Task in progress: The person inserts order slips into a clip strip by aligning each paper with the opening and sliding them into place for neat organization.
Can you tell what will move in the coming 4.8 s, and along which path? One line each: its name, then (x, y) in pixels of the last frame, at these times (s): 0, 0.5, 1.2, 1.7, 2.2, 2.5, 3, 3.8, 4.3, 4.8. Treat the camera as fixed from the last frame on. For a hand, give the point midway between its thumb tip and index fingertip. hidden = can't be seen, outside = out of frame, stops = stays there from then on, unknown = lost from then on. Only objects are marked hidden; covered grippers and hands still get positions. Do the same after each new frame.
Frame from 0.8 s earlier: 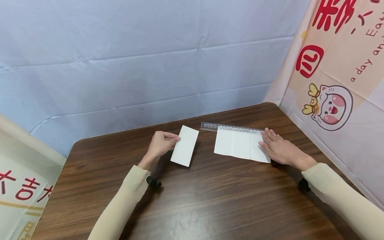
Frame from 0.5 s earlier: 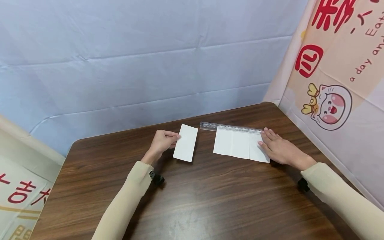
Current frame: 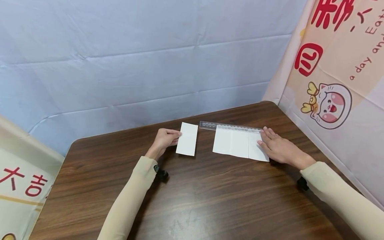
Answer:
white paper order slip: (187, 139) (188, 136) (191, 136) (193, 136) (195, 135) (197, 135) (200, 135) (203, 135) (204, 135) (206, 135)
left hand: (185, 134) (186, 132) (190, 132) (191, 131) (193, 131) (195, 130) (198, 131) (201, 130) (203, 130) (205, 130)

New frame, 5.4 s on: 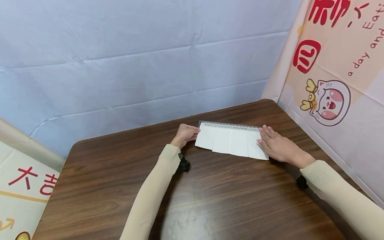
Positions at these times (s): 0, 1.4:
left hand: (204, 130) (194, 130)

